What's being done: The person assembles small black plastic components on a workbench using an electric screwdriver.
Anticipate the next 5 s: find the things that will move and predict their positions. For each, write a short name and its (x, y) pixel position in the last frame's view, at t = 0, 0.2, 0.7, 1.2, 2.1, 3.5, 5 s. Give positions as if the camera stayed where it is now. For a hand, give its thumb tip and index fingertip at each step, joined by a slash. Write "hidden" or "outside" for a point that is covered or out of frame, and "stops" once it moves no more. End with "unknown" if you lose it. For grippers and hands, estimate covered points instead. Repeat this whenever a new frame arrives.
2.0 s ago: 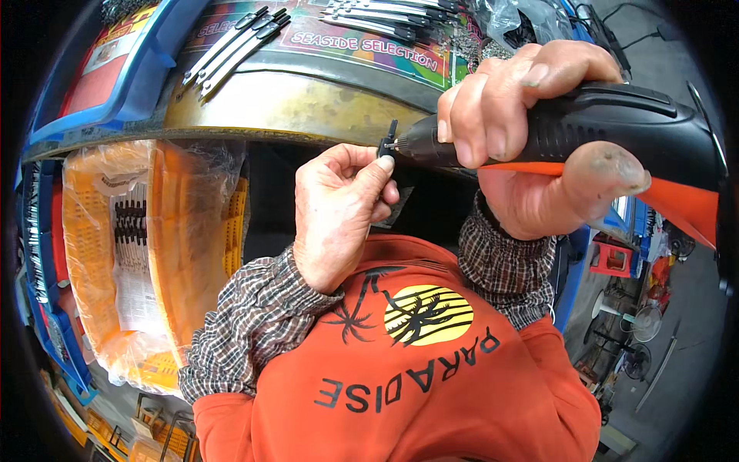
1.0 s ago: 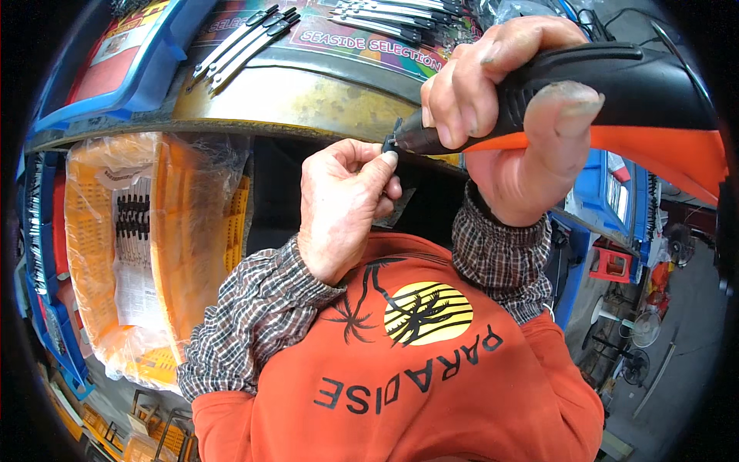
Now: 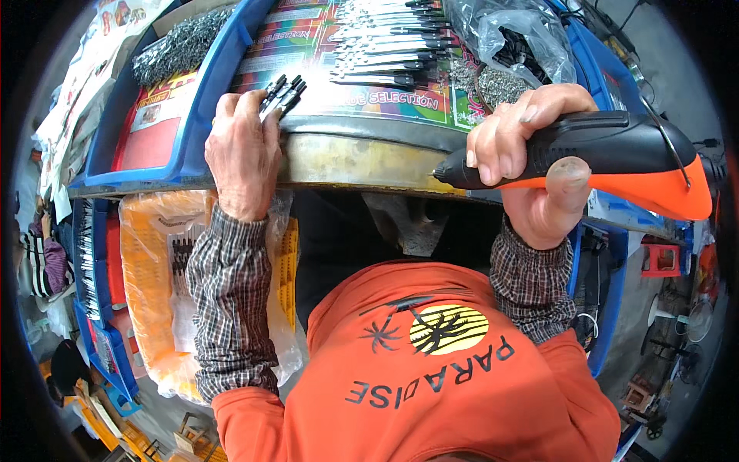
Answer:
black and orange electric screwdriver: (580, 152) (585, 154) (597, 149) (610, 151) (575, 113) (589, 145) (569, 91)
metal strip with black plastic head: (379, 81) (379, 81) (386, 81) (403, 91) (396, 91) (427, 162) (424, 159)
left hand: (271, 108)/(260, 95) (274, 98)/(263, 93) (346, 92)/(354, 85) (384, 97)/(383, 85) (385, 108)/(384, 89) (409, 174)/(417, 162) (403, 170)/(414, 154)
right hand: (550, 166)/(539, 106) (536, 168)/(537, 107) (545, 148)/(547, 105) (596, 152)/(555, 100) (564, 98)/(538, 65) (650, 168)/(581, 92) (546, 71)/(542, 53)

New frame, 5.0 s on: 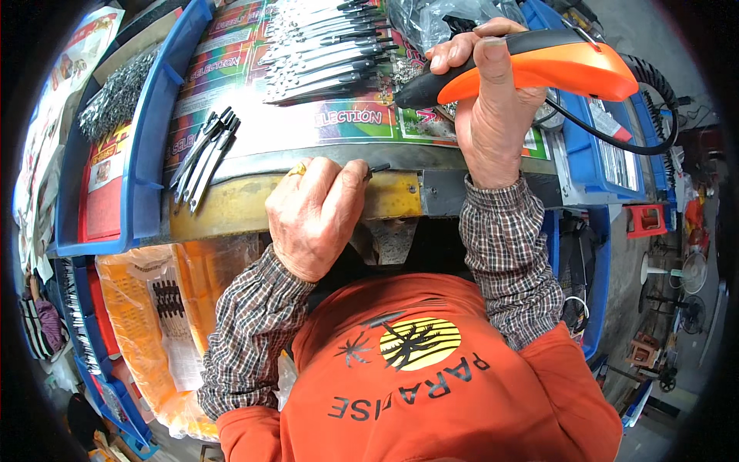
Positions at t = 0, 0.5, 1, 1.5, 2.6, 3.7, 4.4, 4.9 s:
black and orange electric screwdriver: (522, 67) (516, 68) (524, 111) (530, 112) (537, 124) (545, 141) (498, 166) (486, 172)
metal strip with black plastic head: (368, 172) (365, 169) (362, 169) (367, 168) (369, 169) (339, 184) (341, 221) (349, 211)
left hand: (353, 183)/(361, 165) (348, 179)/(357, 162) (350, 182)/(353, 169) (346, 178)/(361, 154) (344, 189)/(363, 162) (338, 199)/(339, 177) (342, 225)/(349, 216) (350, 215)/(355, 213)
right hand: (491, 49)/(486, 30) (491, 51)/(482, 29) (606, 120)/(514, 57) (610, 127)/(513, 61) (615, 131)/(530, 69) (636, 176)/(542, 80) (586, 267)/(460, 116) (583, 279)/(450, 120)

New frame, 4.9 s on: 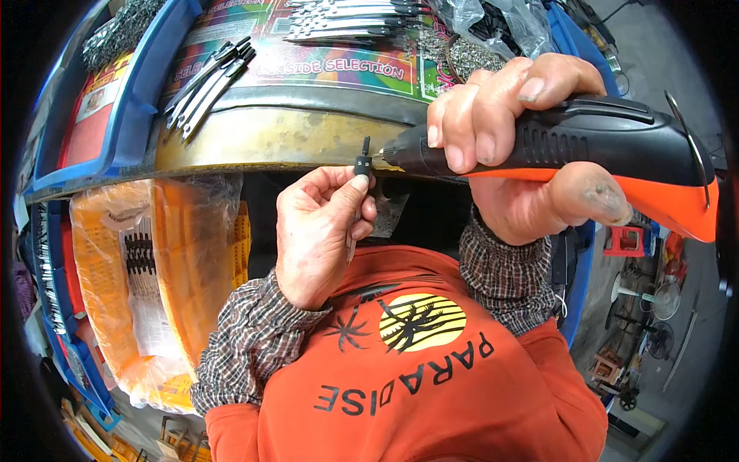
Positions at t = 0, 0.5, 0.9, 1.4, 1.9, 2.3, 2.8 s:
black and orange electric screwdriver: (559, 148) (553, 149) (559, 135) (552, 110) (551, 127) (540, 117) (538, 94)
right hand: (619, 264)/(543, 90) (624, 267)/(529, 93) (624, 268)/(508, 95) (627, 233)/(469, 78) (636, 251)/(490, 59) (635, 240)/(481, 61) (552, 118)/(453, 52)

